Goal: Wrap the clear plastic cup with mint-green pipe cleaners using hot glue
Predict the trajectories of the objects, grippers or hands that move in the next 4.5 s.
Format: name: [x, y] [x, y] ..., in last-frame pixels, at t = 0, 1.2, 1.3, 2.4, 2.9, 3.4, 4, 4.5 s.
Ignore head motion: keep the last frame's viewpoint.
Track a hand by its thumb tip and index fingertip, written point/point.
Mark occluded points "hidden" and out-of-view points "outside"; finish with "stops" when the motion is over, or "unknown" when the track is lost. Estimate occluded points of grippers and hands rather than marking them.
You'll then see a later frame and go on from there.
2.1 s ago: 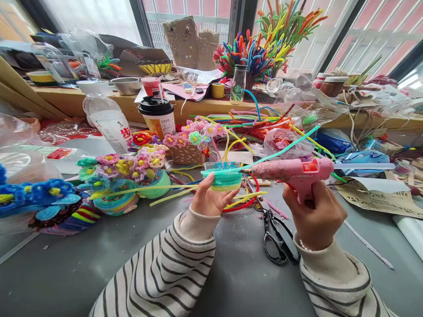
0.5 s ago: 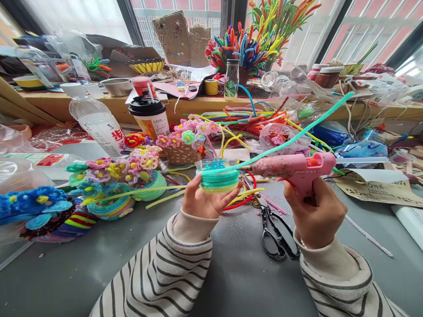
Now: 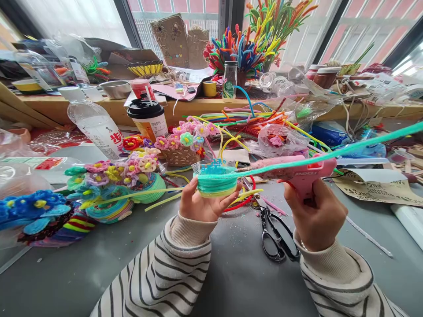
clear plastic cup wrapped in pipe cleaners: [217, 180] [216, 184] [219, 185] [216, 178] [219, 181] [222, 186] [224, 194] [226, 201]
pink hot glue gun: [301, 172] [304, 174] [309, 172] hidden hidden hidden hidden hidden
mint-green pipe cleaner: [330, 155] [331, 189] [333, 198] [310, 166] [286, 180] [295, 188] [297, 192] [259, 199]
left hand: [198, 176]/[223, 169] [196, 184]/[222, 173] [198, 185]/[224, 174] [205, 177]/[219, 167] [209, 182]/[221, 171] [203, 187]/[224, 174] [201, 192]/[235, 182] [201, 195]/[246, 197]
right hand: [287, 184]/[299, 201] [291, 189]/[300, 200] [291, 184]/[303, 195] [248, 183]/[250, 166] [251, 181]/[256, 184] [257, 189]/[261, 192] [257, 197]/[261, 198] [258, 202]/[263, 204]

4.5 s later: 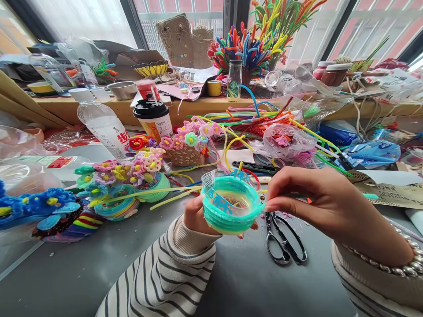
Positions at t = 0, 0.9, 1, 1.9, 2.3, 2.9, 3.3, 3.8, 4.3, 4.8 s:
clear plastic cup wrapped in pipe cleaners: [231, 203] [232, 213] [231, 211] [230, 199] [230, 197] [223, 182] [225, 185] [226, 186] stops
mint-green pipe cleaner: [266, 202] [264, 211] [263, 210] [257, 189] [256, 187] [249, 153] [220, 147] stops
left hand: [206, 196]/[251, 198] [204, 204]/[254, 208] [206, 200]/[253, 205] [205, 189]/[250, 192] [205, 188]/[250, 190] [209, 184]/[228, 167] [240, 198]/[215, 171] [242, 201]/[218, 173] [245, 203]/[219, 174] [244, 203]/[223, 175]
right hand: [265, 204]/[270, 207] [266, 216]/[257, 198] [265, 212]/[257, 198] [256, 198]/[255, 187] [256, 195]/[254, 184] [269, 174]/[267, 157] [244, 196]/[241, 179] [237, 203]/[236, 195] [237, 206]/[243, 204] [239, 207]/[247, 207]

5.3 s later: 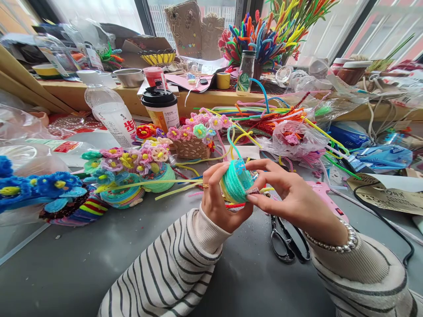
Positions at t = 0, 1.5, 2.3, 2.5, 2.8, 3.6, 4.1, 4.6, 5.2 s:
mint-green pipe cleaner: [230, 138] [229, 138] [228, 139] [229, 138] [252, 151] [297, 191] [297, 189] [289, 194] [296, 201]
left hand: [251, 198]/[232, 168] [251, 197]/[229, 166] [253, 197]/[231, 167] [251, 196]/[228, 167] [240, 186]/[226, 164] [212, 171]/[239, 169] [227, 178]/[244, 169] [245, 189]/[250, 179] [245, 197]/[256, 187]
right hand: [248, 199]/[253, 200] [247, 196]/[241, 195] [246, 195]/[242, 198] [248, 193]/[241, 188] [294, 161]/[283, 163] [261, 194]/[255, 168] [260, 192]/[255, 182] [258, 195]/[259, 189] [265, 206]/[264, 203]

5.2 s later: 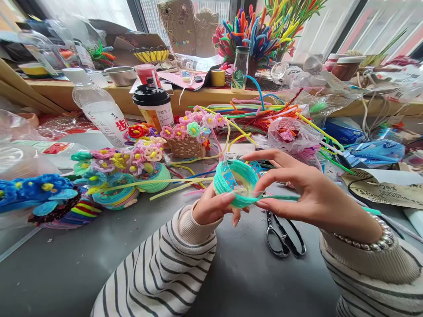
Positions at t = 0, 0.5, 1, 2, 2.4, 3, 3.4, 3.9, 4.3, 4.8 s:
clear plastic cup wrapped in pipe cleaners: [236, 182] [238, 180] [237, 178] [220, 172] [219, 169] [219, 170] [223, 173] [230, 178] stops
pink hot glue gun: [313, 191] [313, 191] [313, 191] [313, 191] [312, 186] [312, 166] [278, 153] [279, 155] [280, 155] [283, 156]
mint-green pipe cleaner: [288, 198] [257, 193] [252, 189] [283, 132] [263, 129] [258, 126] [271, 128] [285, 131] [282, 129] [281, 128]
left hand: [237, 195]/[249, 185] [234, 185]/[246, 179] [242, 189]/[237, 165] [212, 164]/[223, 164] [207, 163]/[226, 165] [209, 165]/[228, 169] [212, 167]/[232, 172] [219, 170]/[241, 178] stops
right hand: [257, 204]/[256, 201] [256, 197]/[256, 197] [250, 191]/[251, 191] [344, 199]/[341, 190] [303, 191]/[312, 191] [303, 176]/[317, 173] [265, 166]/[286, 157] [265, 168]/[286, 159] [268, 169]/[289, 162] [271, 170]/[293, 163]

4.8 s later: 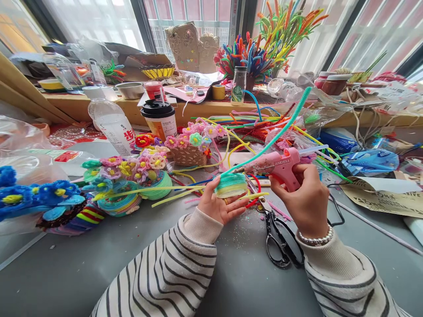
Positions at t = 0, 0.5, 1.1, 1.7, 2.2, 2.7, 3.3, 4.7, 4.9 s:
pink hot glue gun: [280, 165] [287, 165] [293, 167] [296, 167] [297, 167] [300, 167] [302, 167] [312, 170] [315, 189]
mint-green pipe cleaner: [278, 138] [295, 136] [307, 129] [309, 125] [305, 121] [319, 118] [323, 115] [333, 133] [324, 168]
left hand: [220, 177]/[240, 184] [221, 178]/[242, 186] [221, 177]/[244, 181] [221, 177]/[245, 181] [218, 176]/[245, 181] [218, 176]/[244, 179] [218, 177]/[242, 179] [216, 177]/[235, 179] [221, 180]/[229, 182]
right hand: [269, 178]/[290, 171] [275, 179]/[296, 172] [279, 181]/[300, 175] [282, 182]/[302, 176] [284, 181]/[305, 176] [286, 182]/[307, 178] [286, 183]/[308, 177] [300, 180]/[321, 179] [305, 197]/[324, 198]

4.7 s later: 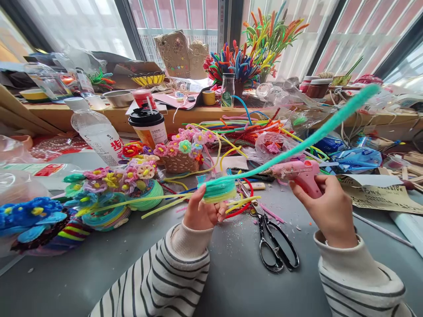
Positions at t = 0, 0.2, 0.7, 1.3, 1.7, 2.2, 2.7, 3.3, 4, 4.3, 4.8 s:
clear plastic cup wrapped in pipe cleaners: [218, 188] [215, 188] [216, 188] [223, 193] [227, 195] [227, 194] [224, 193] [225, 194] [226, 195] [225, 196] [228, 202]
pink hot glue gun: [301, 173] [306, 191] hidden hidden hidden hidden hidden hidden hidden hidden hidden
mint-green pipe cleaner: [314, 138] [309, 172] [321, 183] [250, 187] [249, 187] [250, 191] [245, 194] [243, 198] [244, 202] [243, 204] [250, 206]
left hand: [205, 185]/[225, 186] [211, 188]/[220, 189] [216, 193]/[214, 187] [215, 191]/[230, 189] [214, 192]/[233, 192] [213, 190]/[233, 187] [220, 194]/[229, 179] [217, 190]/[233, 184] [219, 199]/[235, 186] [214, 200]/[231, 182] [210, 208]/[235, 190]
right hand: [289, 183]/[310, 181] [296, 199]/[315, 198] [252, 206]/[254, 183] [250, 187]/[249, 188] [249, 189]/[252, 190] [251, 194]/[255, 197] [248, 197]/[250, 200] [245, 199]/[248, 204] [249, 204]/[251, 210] [247, 205]/[248, 207] [251, 208]/[250, 185]

